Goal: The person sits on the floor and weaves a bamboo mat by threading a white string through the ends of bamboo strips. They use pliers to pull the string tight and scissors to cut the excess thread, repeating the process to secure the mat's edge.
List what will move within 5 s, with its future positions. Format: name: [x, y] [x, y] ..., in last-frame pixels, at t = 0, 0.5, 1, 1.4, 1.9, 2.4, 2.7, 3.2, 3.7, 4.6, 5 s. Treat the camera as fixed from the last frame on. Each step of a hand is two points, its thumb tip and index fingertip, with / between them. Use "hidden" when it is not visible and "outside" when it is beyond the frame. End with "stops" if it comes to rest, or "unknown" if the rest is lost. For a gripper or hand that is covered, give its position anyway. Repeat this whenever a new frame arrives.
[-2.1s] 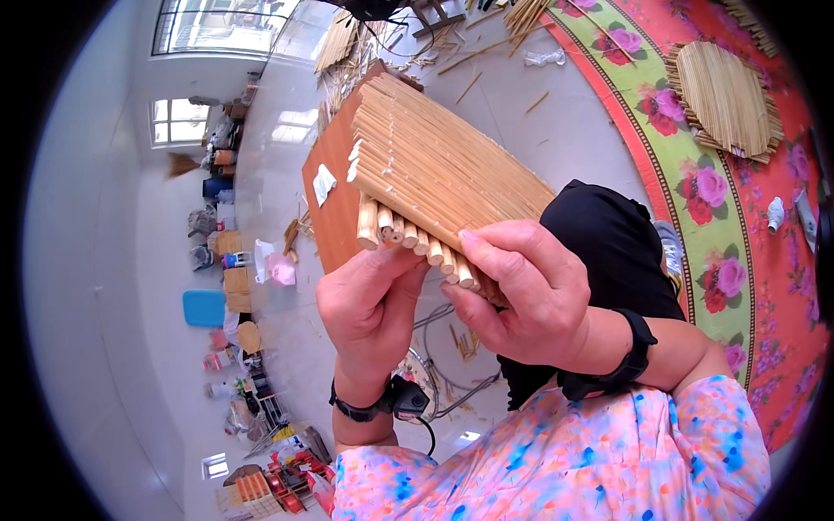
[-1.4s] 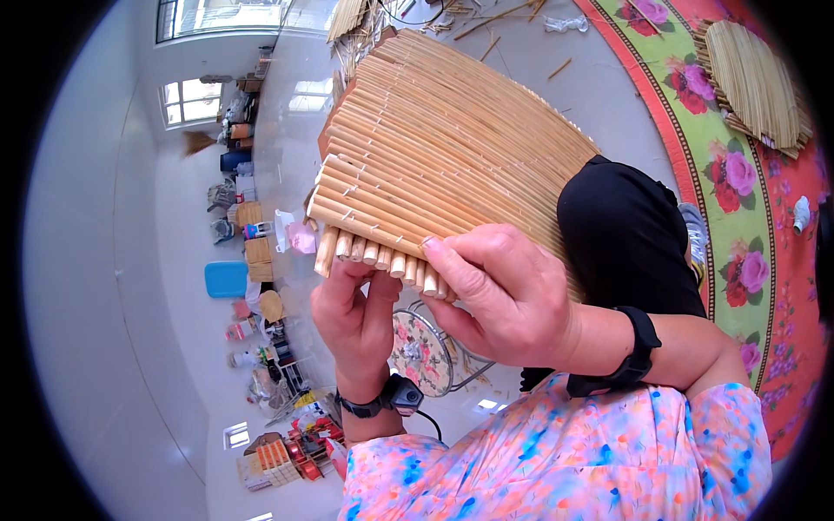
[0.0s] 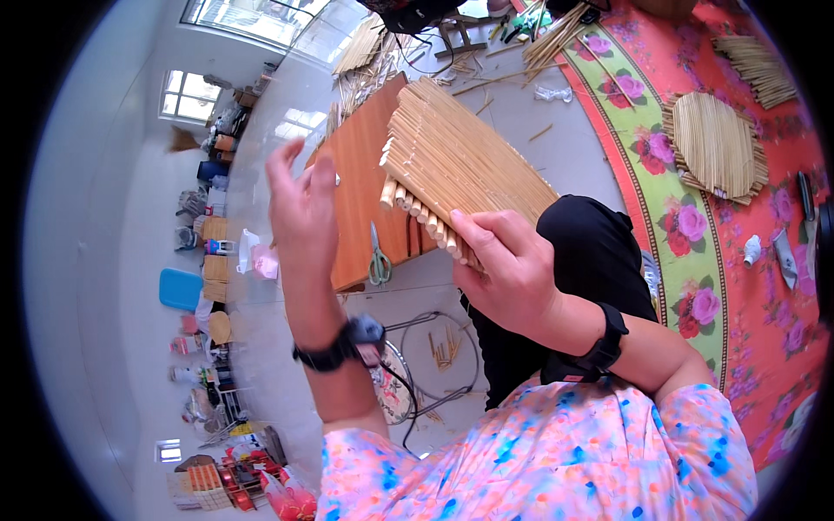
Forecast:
bamboo stick mat: [459, 163] [467, 191] [476, 113] [587, 123] [562, 121] [575, 171] [569, 169] [556, 180] [547, 197] [536, 185] [528, 194]
dark metal pliers: [413, 234] [413, 234] [413, 234] [413, 234] [413, 234] [413, 234] [413, 234] [422, 212] [465, 237] [579, 264] [553, 277]
white string: hidden [433, 297] [422, 332] [467, 312] [610, 276] [641, 341] stops
left hand: [331, 154]/[303, 144] [349, 166]/[338, 132] [439, 226]/[388, 188] [565, 264]/[550, 233] [613, 409]/[611, 388] [557, 280]/[558, 254] [427, 222]/[422, 212] [434, 223]/[421, 222] [463, 255]/[483, 250] [585, 302]/[581, 299] [549, 314]/[542, 317]
right hand: [471, 252]/[458, 214] [435, 237]/[410, 217] [572, 135]/[560, 139] [614, 160]/[621, 143] [580, 125]/[598, 128] [617, 180]/[620, 168] [628, 180]/[625, 169] [602, 192]/[605, 187] [576, 193]/[589, 192] [566, 177]/[579, 175] [567, 196]/[581, 183]

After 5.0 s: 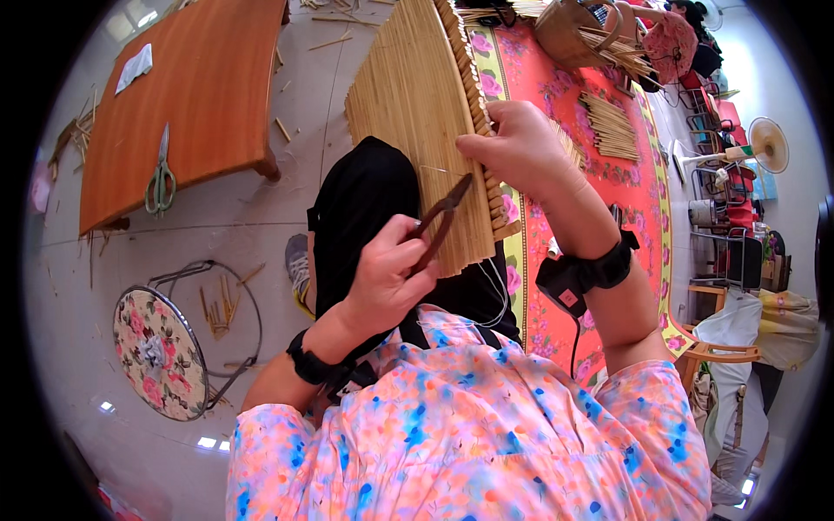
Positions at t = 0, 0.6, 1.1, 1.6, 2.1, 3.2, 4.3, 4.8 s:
bamboo stick mat: [424, 124] [452, 79] stops
dark metal pliers: [440, 218] [372, 138] [285, 114] [228, 123] stops
long sewing needle: [446, 171] [384, 79] [408, 70] [442, 60] [495, 49] hidden hidden hidden
white string: [500, 293] [415, 223] [474, 177] [482, 176] [479, 182] [456, 242] [322, 153] [232, 215]
left hand: [426, 261]/[415, 263] [381, 188]/[370, 187] [285, 137]/[277, 140] [233, 133]/[223, 120] [380, 66]/[400, 47] [470, 185]/[527, 180] [103, 122]/[111, 119] [47, 230]/[48, 226]
right hand: [472, 141]/[482, 136] [444, 103]/[428, 88] [506, 80]/[489, 95] [514, 106]/[495, 127] [552, 87]/[522, 109] [477, 136]/[440, 169] [523, 164]/[510, 162] [500, 198]/[490, 175]

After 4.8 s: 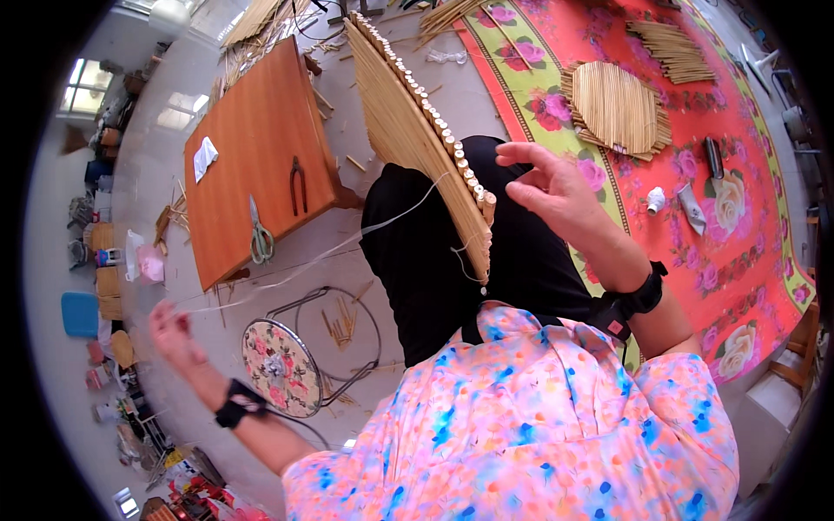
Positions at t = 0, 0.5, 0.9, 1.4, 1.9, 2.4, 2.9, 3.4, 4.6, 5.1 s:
bamboo stick mat: [417, 137] [424, 137] [422, 148] [422, 148] [422, 148] [413, 145] [420, 149] [423, 154] [413, 152] [422, 153]
long sewing needle: hidden [456, 182] [420, 183] [418, 173] [182, 268] [217, 239] [291, 190] [301, 169] [444, 179] [435, 184]
white string: [319, 255] [479, 200] [517, 254] [549, 156] [328, 220] [371, 208] [362, 183] [366, 182] [366, 203] [368, 201]
left hand: [164, 305]/[164, 302] [435, 186]/[432, 172] [412, 186]/[413, 186] [398, 169]/[404, 168] [192, 265]/[194, 263] [452, 186]/[450, 169] [294, 189]/[304, 184] [302, 170]/[316, 174] [425, 199]/[422, 196] [415, 207]/[419, 190]
right hand: [511, 183]/[500, 161] [501, 191]/[494, 199] [578, 314]/[561, 315] [704, 131]/[657, 105] [620, 88]/[640, 61] [456, 101]/[470, 119] [431, 133]/[475, 121] [449, 140]/[471, 120] [491, 243]/[509, 165] [496, 238]/[496, 193]

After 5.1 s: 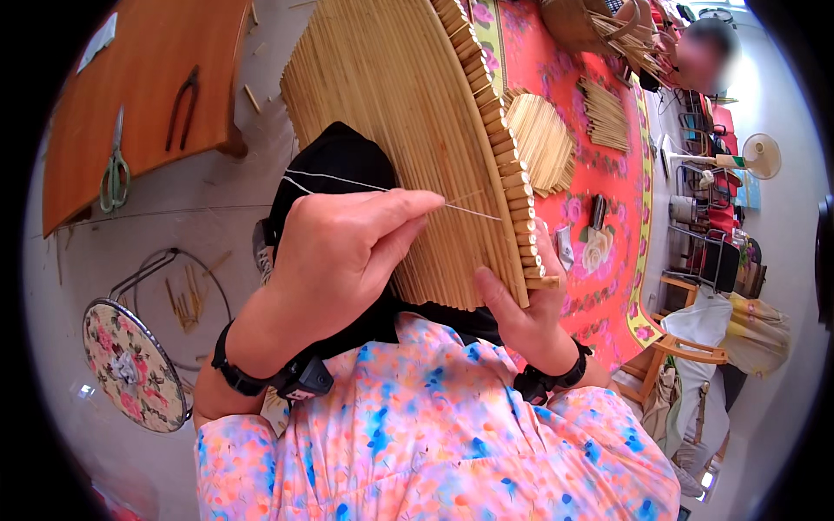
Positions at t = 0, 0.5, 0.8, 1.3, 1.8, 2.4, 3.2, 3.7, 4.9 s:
bamboo stick mat: [417, 137] [422, 155] [423, 156] [425, 157] [423, 156] [420, 140] [380, 128] [378, 136] [387, 151]
long sewing needle: [459, 199] [468, 232] [471, 230] [468, 229] [468, 228] [466, 222] [381, 220] [397, 223] [422, 229]
white string: [339, 180] [367, 191] [369, 190] [372, 190] [373, 191] [367, 182] [375, 172] [387, 180] [391, 185]
left hand: [414, 216]/[431, 197] [419, 249]/[440, 230] [427, 250]/[444, 230] [422, 251]/[441, 231] [421, 247]/[441, 229] [427, 231]/[445, 219] [358, 230]/[381, 211] [372, 234]/[398, 214] [386, 236]/[419, 220]
right hand: [480, 274]/[494, 225] [481, 285]/[519, 222] [482, 284]/[513, 225] [481, 285]/[500, 230] [481, 286]/[493, 238] [463, 305]/[493, 217] [442, 319]/[478, 213] [442, 317]/[467, 213] [447, 330]/[463, 220]

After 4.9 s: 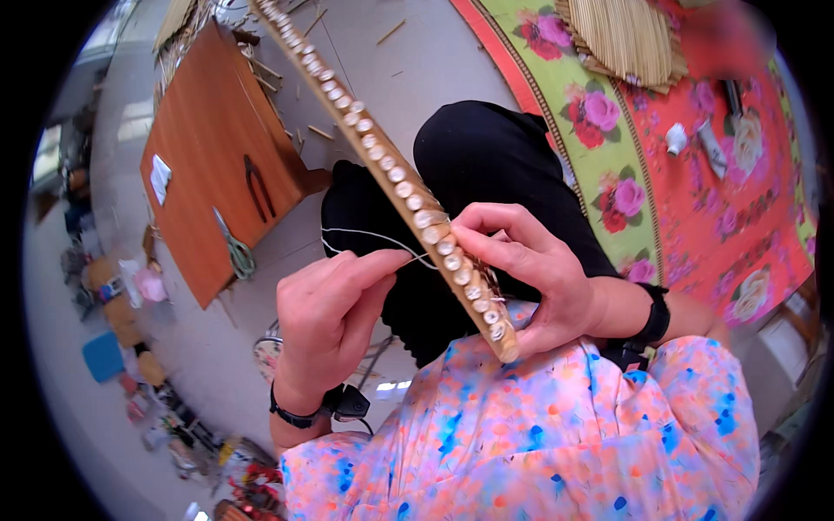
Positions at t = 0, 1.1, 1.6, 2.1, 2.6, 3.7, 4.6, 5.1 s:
bamboo stick mat: [391, 169] [376, 157] [376, 166] [379, 180] [385, 189] [431, 159] [424, 160] [419, 164]
long sewing needle: [420, 257] hidden hidden [413, 264] [408, 275] [422, 268] [442, 244] [451, 243]
white string: [365, 234] [357, 231] [353, 222] [385, 237] [380, 248] [349, 237] [358, 231] [361, 229]
left hand: [387, 276]/[402, 256] [388, 270]/[396, 261] [389, 270]/[391, 257] [378, 274]/[359, 282] [365, 289]/[330, 304] [386, 281]/[385, 254] [411, 272]/[412, 254] [415, 276]/[419, 255]
right hand: [485, 344]/[457, 234] [481, 336]/[449, 236] [482, 334]/[452, 232] [471, 347]/[448, 236] [475, 334]/[443, 245] [538, 291]/[507, 222] [540, 292]/[493, 257] [536, 302]/[484, 243]

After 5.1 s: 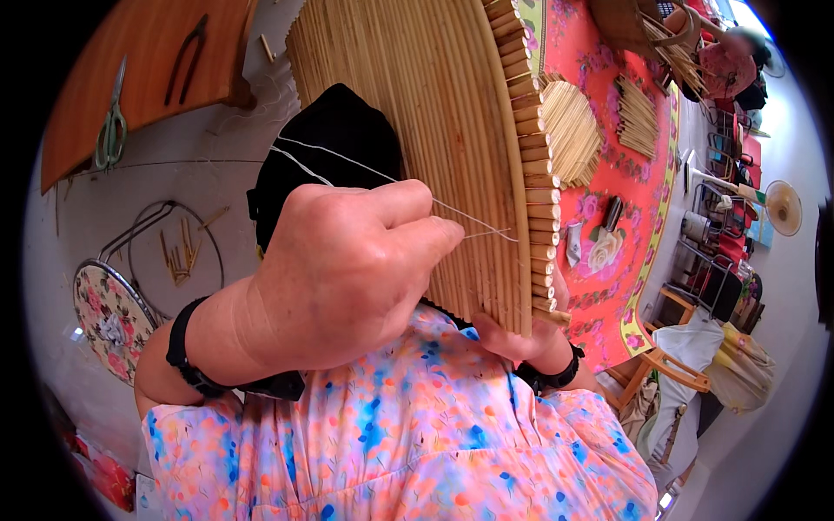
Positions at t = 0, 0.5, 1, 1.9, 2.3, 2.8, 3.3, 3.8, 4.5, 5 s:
bamboo stick mat: [443, 143] [448, 142] [451, 143] [454, 132] [453, 127] [424, 103] [418, 102] [423, 105] [431, 102] [499, 102]
long sewing needle: [485, 233] [479, 235] [480, 237] [460, 230] [413, 225] [398, 225] hidden hidden [445, 213] [499, 191]
white string: [371, 169] [378, 171] [382, 173] [387, 175] [389, 171] [381, 163] [391, 156] [402, 156] [446, 159] [436, 183]
left hand: [409, 249]/[439, 231] [404, 254]/[434, 238] [407, 259]/[435, 238] [422, 247]/[440, 235] [392, 247]/[407, 235] [378, 243]/[396, 226] [392, 236]/[412, 223] [409, 226]/[417, 212] [454, 213]/[456, 198] [366, 224]/[375, 112]
right hand: [485, 310]/[481, 245] [475, 313]/[486, 234] [479, 313]/[477, 241] [468, 312]/[491, 218] [448, 323]/[494, 210] [444, 317]/[492, 213] [444, 320]/[493, 216] [445, 320]/[498, 212] [445, 313]/[499, 209] [553, 172]/[576, 128]

